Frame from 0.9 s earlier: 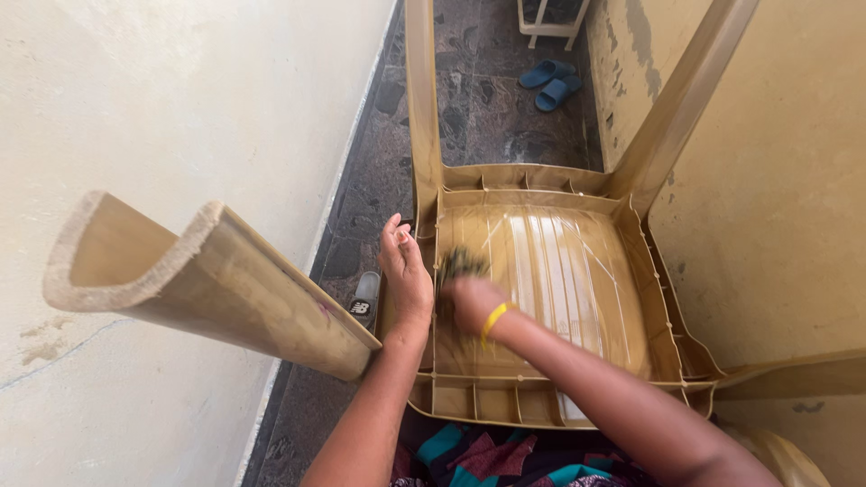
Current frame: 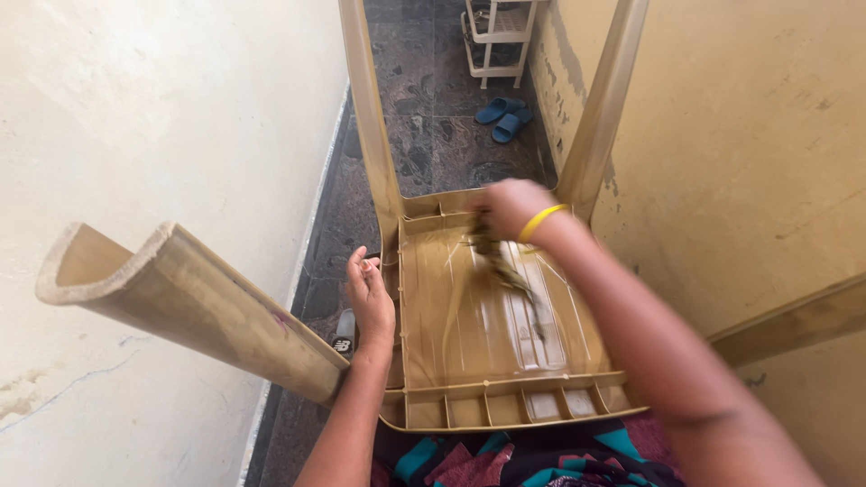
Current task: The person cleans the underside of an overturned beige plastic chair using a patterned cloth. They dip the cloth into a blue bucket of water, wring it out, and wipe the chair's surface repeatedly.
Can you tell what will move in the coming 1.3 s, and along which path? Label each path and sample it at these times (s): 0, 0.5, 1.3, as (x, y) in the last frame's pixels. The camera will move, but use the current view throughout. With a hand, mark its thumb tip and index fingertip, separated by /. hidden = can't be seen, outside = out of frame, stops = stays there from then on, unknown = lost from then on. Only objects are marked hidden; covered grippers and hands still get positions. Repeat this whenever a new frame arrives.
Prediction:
dark patterned cloth: (498, 262) (486, 227) (567, 349)
left hand: (368, 262)/(365, 251) (398, 266)/(393, 254) (409, 272)/(401, 256)
right hand: (495, 222)/(476, 215) (491, 255)/(497, 250) (586, 370)/(591, 364)

